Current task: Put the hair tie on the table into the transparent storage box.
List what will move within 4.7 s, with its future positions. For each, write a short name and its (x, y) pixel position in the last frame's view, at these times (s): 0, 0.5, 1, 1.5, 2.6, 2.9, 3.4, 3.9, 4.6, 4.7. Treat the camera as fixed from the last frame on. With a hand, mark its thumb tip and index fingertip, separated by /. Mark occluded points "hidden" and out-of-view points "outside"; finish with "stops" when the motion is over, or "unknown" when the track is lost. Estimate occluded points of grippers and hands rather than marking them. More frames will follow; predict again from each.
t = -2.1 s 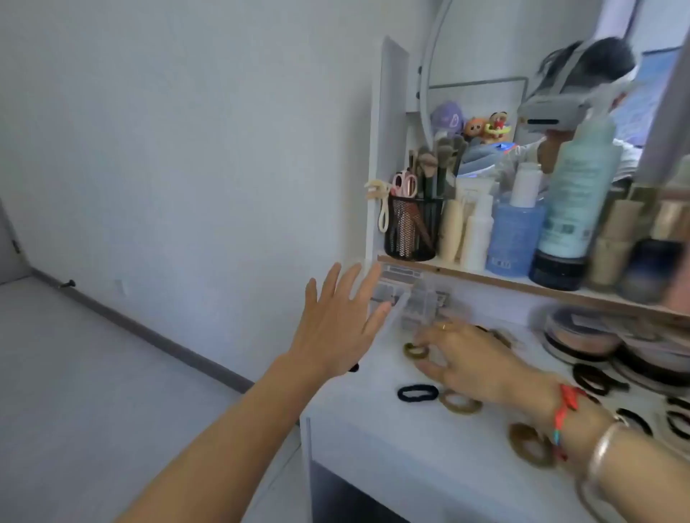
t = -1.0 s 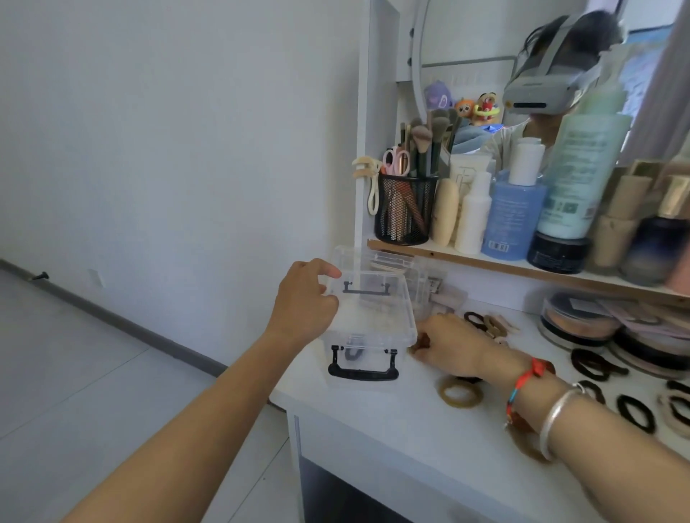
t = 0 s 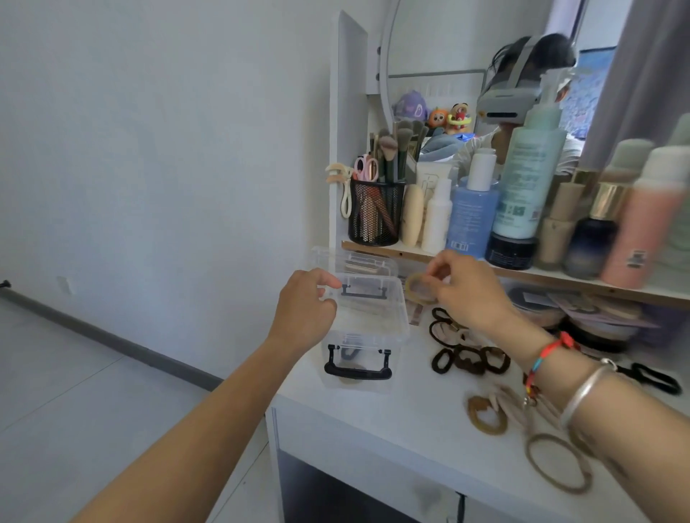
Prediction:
transparent storage box with black latches: (362, 339) (372, 337) (374, 336) (375, 336) (376, 336) (380, 337) (387, 341) stops
tan hair tie: (420, 288) (389, 334) stops
thin black hair tie: (444, 332) (444, 332) (444, 332) (436, 335) (387, 336) stops
pale pink hair tie: (463, 336) (463, 336) (463, 336) hidden (432, 358) (391, 314) hidden hidden hidden hidden
dark brown hair tie: (469, 359) (469, 359) (469, 359) (469, 359) (469, 359) (469, 359) (451, 298) hidden hidden hidden
left hand: (322, 295)/(338, 278) (330, 296)/(347, 282) (334, 294)/(351, 282) (337, 292)/(353, 282) (337, 294)/(354, 284) (342, 296)/(360, 285) (351, 298)/(370, 288) (357, 297)/(374, 287) stops
right hand: (416, 272)/(416, 272) (439, 350)/(433, 348) (425, 281)/(416, 281) (445, 336)/(441, 331) (426, 357)/(423, 354) (399, 275)/(403, 272) (447, 293)/(441, 288) (477, 347)/(463, 341) (458, 328)/(444, 325) (456, 332)/(443, 333)

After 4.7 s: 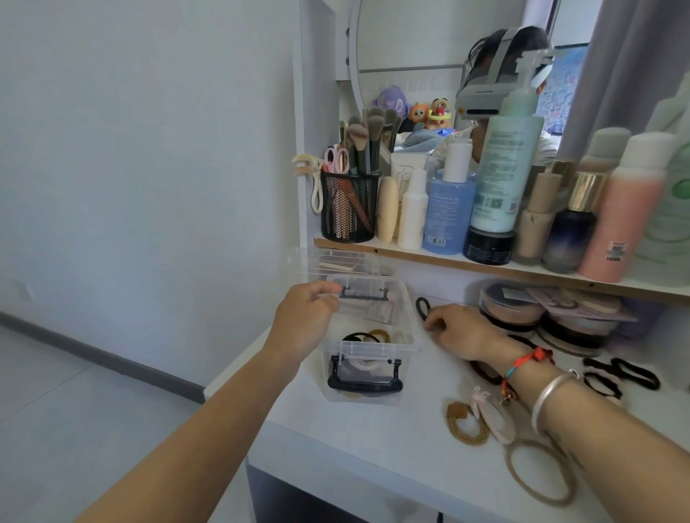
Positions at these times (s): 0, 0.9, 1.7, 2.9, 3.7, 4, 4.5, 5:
transparent storage box with black latches: (367, 344) (373, 345) (380, 345) (397, 353) (387, 369) (390, 376) (411, 371) (434, 362)
dark brown hair tie: (486, 371) (486, 371) (486, 371) (472, 281) hidden hidden hidden hidden
thick mustard hair tie: (467, 423) (467, 423) (467, 423) (467, 423) (467, 423) (467, 423) (485, 322) hidden
pale pink hair tie: (494, 414) (494, 414) (494, 414) (494, 414) (485, 315) (447, 345) stops
left hand: (330, 298)/(346, 285) (334, 298)/(355, 290) (340, 298)/(362, 291) (357, 305)/(376, 297) (343, 319)/(360, 305) (345, 323)/(362, 309) (367, 317)/(383, 306) (392, 310)/(412, 303)
right hand: (435, 331)/(421, 332) (438, 327)/(421, 318) (452, 326)/(429, 312) (464, 285)/(462, 274) (489, 303)/(479, 297) (457, 328)/(441, 293) (477, 299)/(471, 296) (514, 408)/(504, 394)

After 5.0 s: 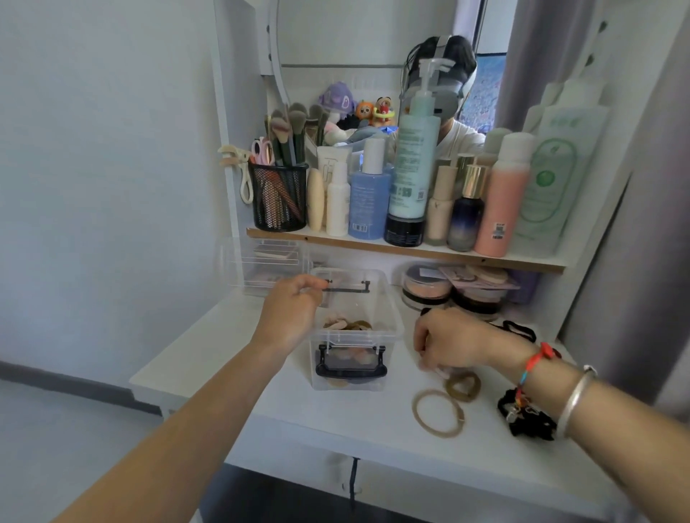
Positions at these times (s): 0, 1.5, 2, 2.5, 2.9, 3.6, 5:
transparent storage box with black latches: (353, 333) (369, 323) (370, 323) (370, 323) (373, 331) (376, 337) (398, 333)
dark brown hair tie: (444, 319) (444, 319) (444, 319) (428, 271) hidden hidden hidden
black and cream hair tie: (492, 344) (492, 344) (492, 344) (492, 344) (492, 346) (494, 348) (414, 322)
left hand: (314, 290)/(333, 283) (332, 282)/(349, 275) (332, 281)/(349, 275) (333, 282)/(349, 277) (336, 291)/(355, 285) (339, 293)/(357, 285) (360, 288)/(377, 281)
right hand: (422, 367)/(416, 358) (432, 331)/(433, 332) (410, 269)/(412, 282) (416, 270)/(413, 270) (457, 342)/(444, 331) (466, 332)/(474, 332) (453, 273)/(445, 275)

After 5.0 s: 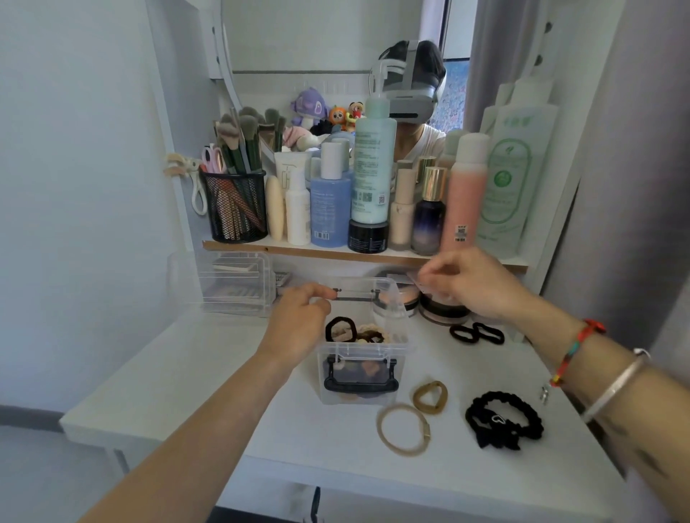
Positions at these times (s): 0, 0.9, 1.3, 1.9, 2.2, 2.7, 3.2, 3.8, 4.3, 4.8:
transparent storage box with black latches: (362, 345) (370, 343) (372, 344) (337, 356) (332, 363) (333, 362) (366, 363) (377, 364) stops
large thin beige hair tie: (403, 429) (403, 429) (403, 429) (403, 429) (403, 429) (413, 361) hidden hidden hidden hidden
khaki hair tie: (430, 397) (430, 397) (430, 397) (405, 318) (390, 358) (390, 358) (390, 358) (390, 358) (390, 358) hidden
black ruffled scrunchie with charm: (505, 415) (505, 415) (505, 415) (505, 415) (505, 415) (505, 415) (505, 415) (387, 293) (412, 329) (381, 348)
long black hair tie: (488, 333) (439, 295) (410, 272) hidden hidden hidden hidden hidden hidden hidden
left hand: (320, 300)/(339, 291) (329, 301)/(350, 292) (331, 302)/(348, 292) (294, 310)/(312, 297) (289, 315)/(306, 302) (287, 314)/(307, 302) (323, 315)/(341, 303) (334, 315)/(351, 305) stops
right hand: (416, 279)/(407, 282) (473, 342)/(476, 350) (406, 280)/(409, 277) (400, 316)/(400, 311) (367, 290)/(357, 263) (413, 345)/(411, 351) (496, 397)/(467, 380) (389, 281)/(389, 269) (435, 336)/(430, 323) (425, 300)/(395, 287)

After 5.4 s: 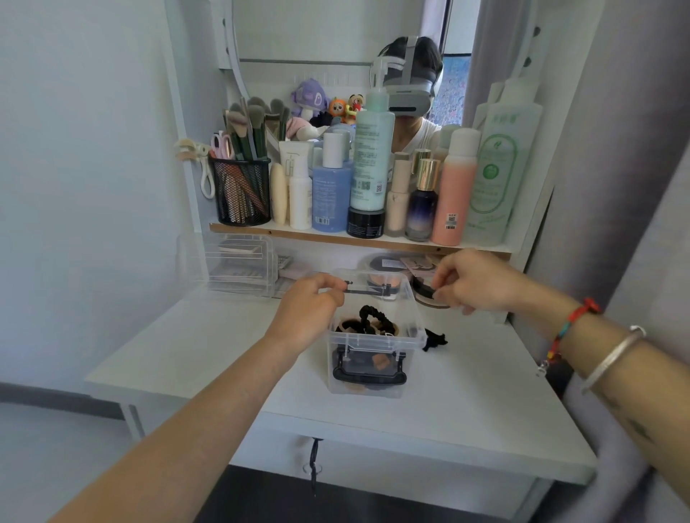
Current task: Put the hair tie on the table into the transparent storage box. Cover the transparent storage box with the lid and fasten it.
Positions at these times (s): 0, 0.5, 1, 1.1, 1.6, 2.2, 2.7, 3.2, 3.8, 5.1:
transparent storage box with black latches: (372, 338) (367, 337) (305, 335) (281, 333) (259, 334) (259, 334) (259, 334) (259, 334) (251, 332) (214, 294)
transparent box lid: (227, 262) (227, 262) (227, 262) (227, 262) (224, 257) (220, 226) (244, 290) (250, 294) (244, 290) (211, 258)
black hair tie with bow: (429, 318) (414, 250) hidden hidden hidden hidden hidden hidden hidden hidden
left hand: (337, 293)/(353, 282) (333, 295)/(349, 277) (279, 281)/(277, 262) (261, 277)/(248, 264) (163, 243)/(164, 246) (145, 218)/(140, 226) (179, 270)/(163, 293) (185, 282)/(183, 309) (183, 274)/(175, 312) (168, 242)/(177, 258)
right hand: (433, 293)/(432, 295) (411, 261)/(408, 248) (329, 283)/(333, 289) (308, 281)/(314, 295) (253, 253)/(268, 259) (259, 193)/(276, 216) (282, 258)/(298, 278) (286, 270)/(290, 290) (281, 270)/(297, 282) (257, 247)/(255, 261)

